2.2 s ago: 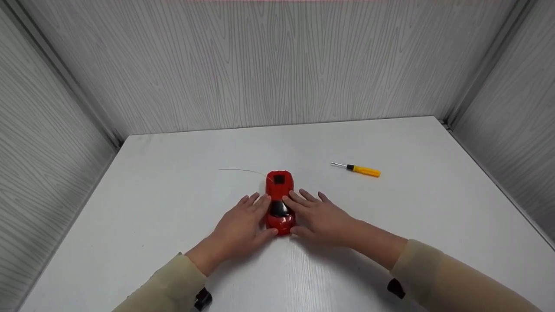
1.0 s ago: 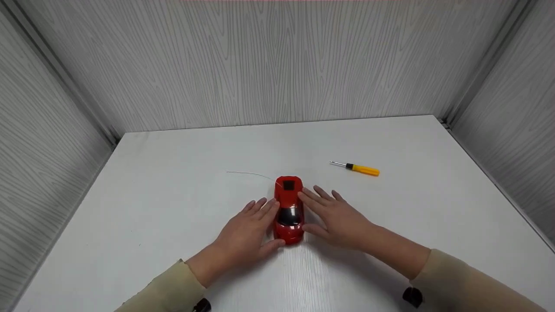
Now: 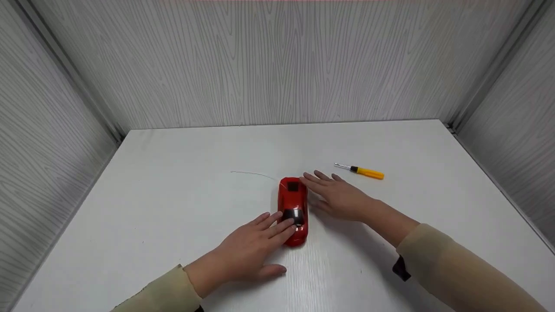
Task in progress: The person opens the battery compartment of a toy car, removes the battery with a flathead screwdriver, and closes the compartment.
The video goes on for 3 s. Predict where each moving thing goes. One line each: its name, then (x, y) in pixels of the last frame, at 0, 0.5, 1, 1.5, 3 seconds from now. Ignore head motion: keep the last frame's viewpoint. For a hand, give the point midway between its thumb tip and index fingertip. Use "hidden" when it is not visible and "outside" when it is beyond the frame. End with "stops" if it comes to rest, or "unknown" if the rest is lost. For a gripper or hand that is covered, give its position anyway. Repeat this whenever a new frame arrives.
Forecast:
left hand: (287, 244) (285, 244) (278, 238) (270, 230) (266, 216)
right hand: (302, 188) (302, 191) (311, 193) (317, 202) (323, 220)

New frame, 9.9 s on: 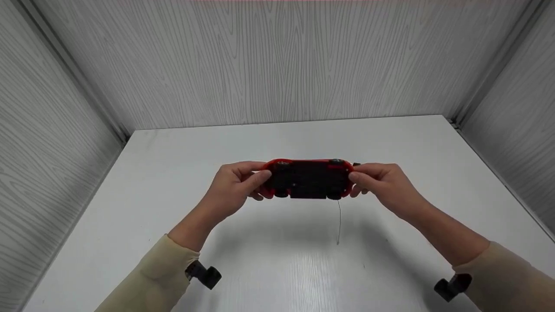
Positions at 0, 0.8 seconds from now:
red toy car: (308, 179) (307, 195)
left hand: (271, 169) (273, 185)
right hand: (343, 173) (338, 185)

